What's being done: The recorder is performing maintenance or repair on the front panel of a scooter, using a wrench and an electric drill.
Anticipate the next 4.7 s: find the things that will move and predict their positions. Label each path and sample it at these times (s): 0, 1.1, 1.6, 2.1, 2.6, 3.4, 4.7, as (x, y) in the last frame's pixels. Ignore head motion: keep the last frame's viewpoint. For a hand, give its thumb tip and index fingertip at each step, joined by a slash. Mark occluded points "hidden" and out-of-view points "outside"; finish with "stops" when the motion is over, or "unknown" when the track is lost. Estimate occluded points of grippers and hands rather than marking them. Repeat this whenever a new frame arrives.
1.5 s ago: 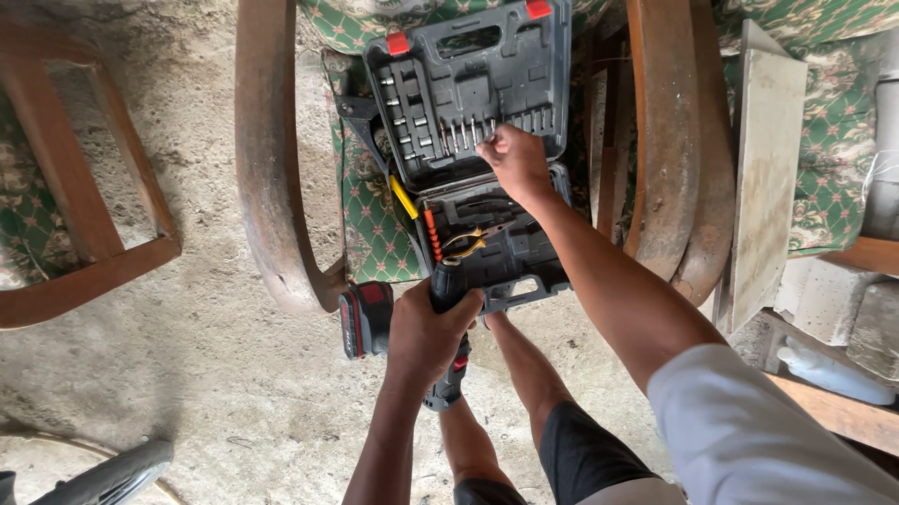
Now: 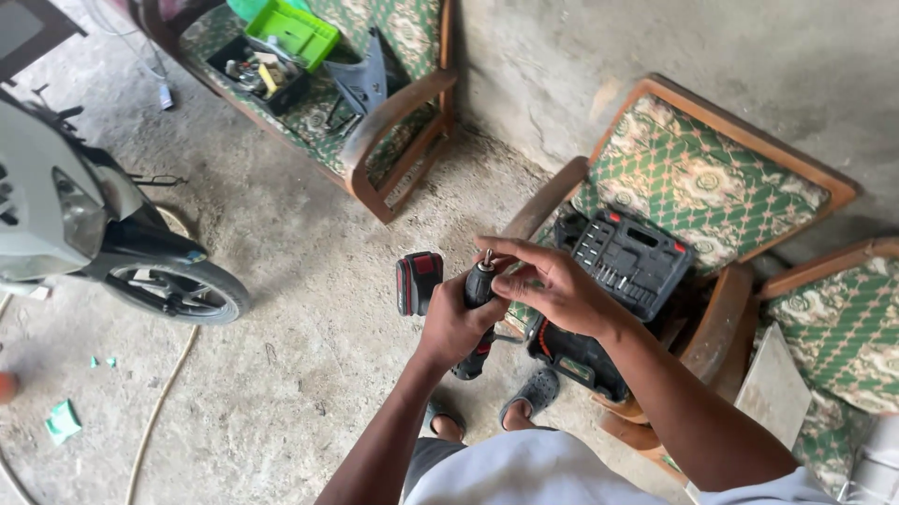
black and red cordless drill: (457, 309) (205, 436) (147, 403) (120, 319) (133, 281) (113, 238) (106, 246)
metal screwdriver bit: (487, 257) (161, 376) (111, 342) (81, 266) (71, 242) (81, 267) hidden
left hand: (505, 299)/(493, 300) (226, 395)/(237, 396) (148, 359)/(166, 359) (122, 277)/(129, 263) (110, 240)/(132, 244) (149, 277)/(160, 278) (131, 261)/(153, 247)
right hand: (498, 289)/(483, 237) (148, 427)/(177, 384) (68, 382)/(80, 363) (65, 279)/(80, 297) (55, 248)/(83, 263) (106, 250)/(115, 245) (98, 261)/(114, 258)

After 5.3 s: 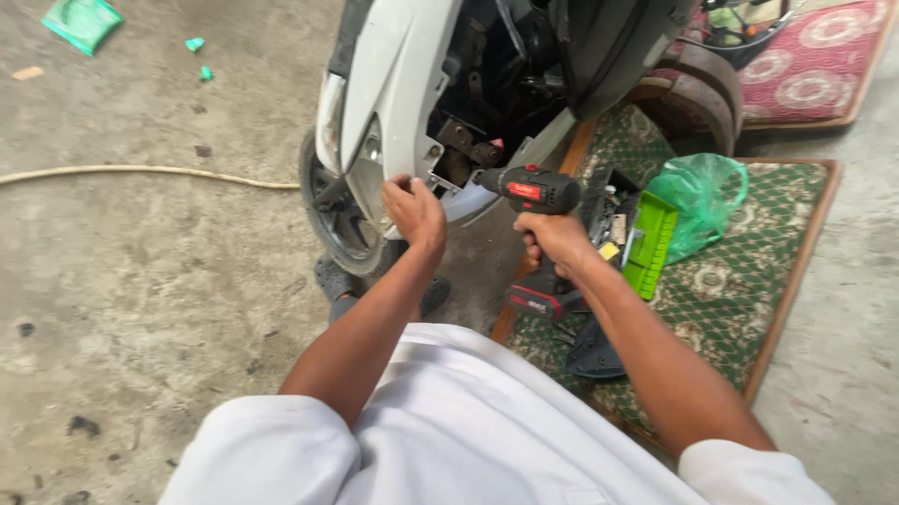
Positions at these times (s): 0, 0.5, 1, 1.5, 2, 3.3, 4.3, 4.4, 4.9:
black and red cordless drill: (539, 227) (536, 220) (531, 215) (531, 211) (535, 212) stops
left hand: (410, 178)/(401, 179) (439, 65)/(352, 34) (455, 63)/(367, 18) (458, 68)/(374, 20) stops
right hand: (518, 221)/(525, 228) (509, 208)/(516, 216) (516, 216)/(524, 224) (511, 218)/(517, 225) (517, 208)/(515, 213) stops

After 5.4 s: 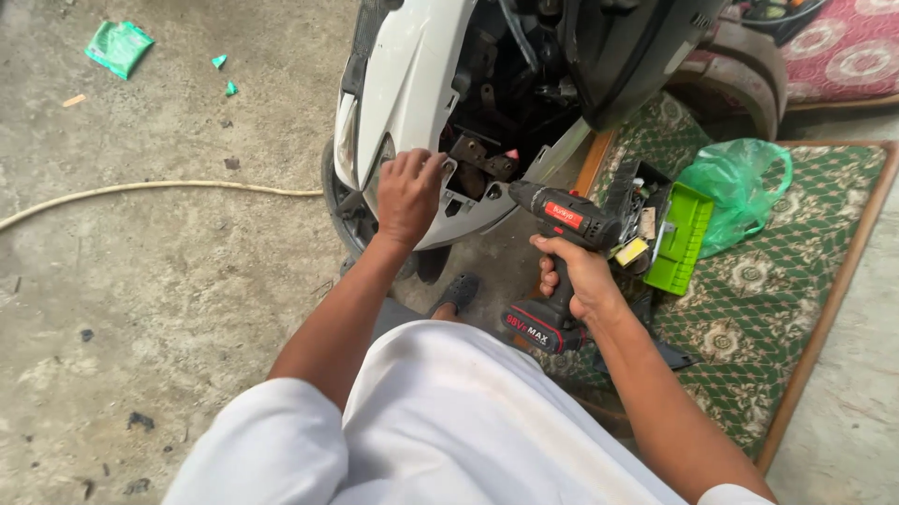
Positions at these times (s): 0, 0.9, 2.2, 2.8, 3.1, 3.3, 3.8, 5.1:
black and red cordless drill: (559, 252) (515, 248) (619, 250) (627, 252) (624, 262) (626, 261) (626, 281) (627, 237)
left hand: (438, 166)/(438, 148) (433, 184)/(439, 174) (422, 148)/(412, 152) (413, 150)/(401, 153) (401, 147)/(394, 154) (426, 137)/(413, 152) (450, 140)/(448, 152) unknown
right hand: (542, 244)/(536, 243) (488, 237)/(493, 240) (582, 244)/(577, 242) (586, 248)/(580, 243) (585, 258)/(580, 235) (586, 255)/(591, 248) (583, 279)/(625, 255) (608, 237)/(627, 232)

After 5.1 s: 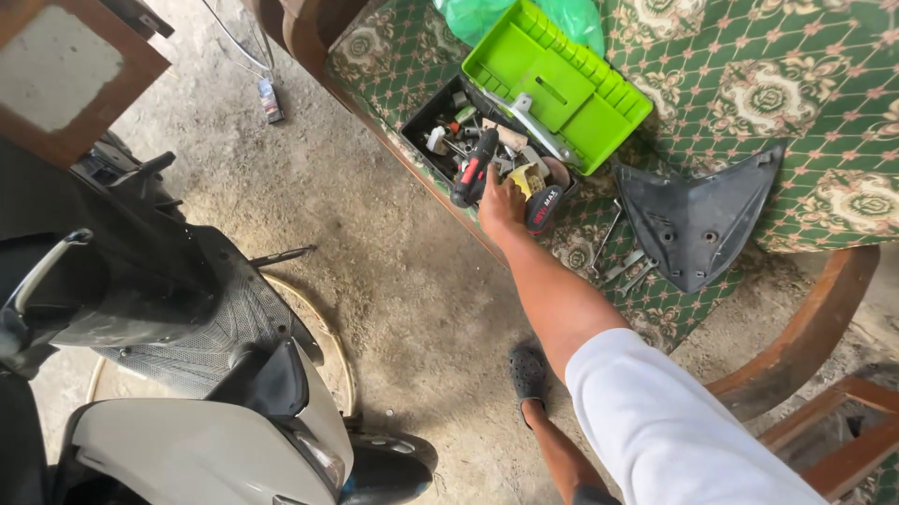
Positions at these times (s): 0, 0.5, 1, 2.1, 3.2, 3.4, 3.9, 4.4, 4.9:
black and red cordless drill: (497, 182) (513, 181) (494, 164) stops
dark screw with washer: hidden hidden hidden (277, 470) (294, 477) (286, 487) outside outside outside
right hand: (493, 196)/(497, 163) (504, 204)/(501, 176) (357, 358)/(347, 327) outside outside outside outside outside outside

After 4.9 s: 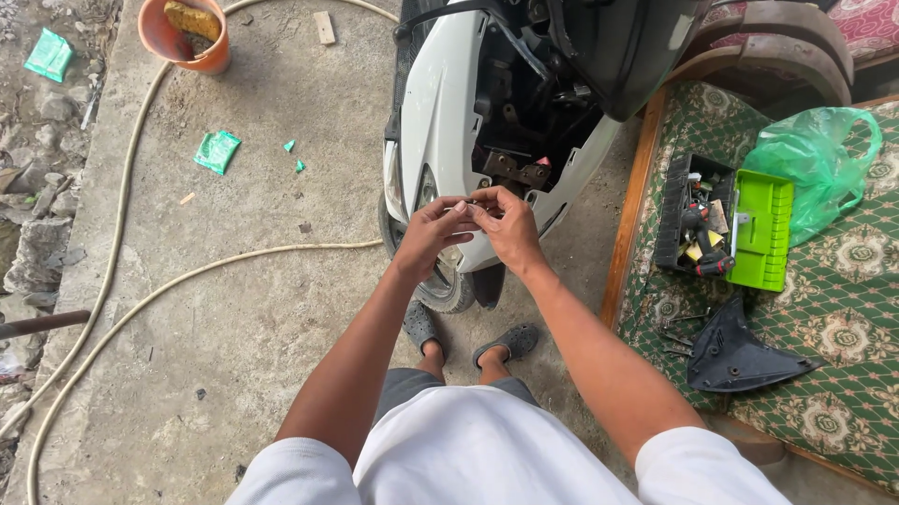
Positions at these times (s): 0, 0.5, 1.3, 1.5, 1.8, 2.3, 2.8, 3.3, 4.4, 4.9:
dark screw with washer: (469, 203) (453, 208) (457, 215) (457, 214) (457, 215) (455, 215) (448, 227) stops
left hand: (461, 205)/(472, 203) (446, 203)/(455, 206) (449, 208)/(460, 213) (449, 208)/(460, 212) (450, 209)/(461, 213) (448, 210)/(458, 213) (441, 222)/(453, 225) stops
right hand: (467, 206)/(472, 200) (483, 187)/(491, 184) (482, 180)/(482, 179) (473, 185)/(482, 182) (469, 185)/(479, 182) (472, 184)/(476, 179) (466, 185)/(476, 180) (470, 184)/(476, 178) stops

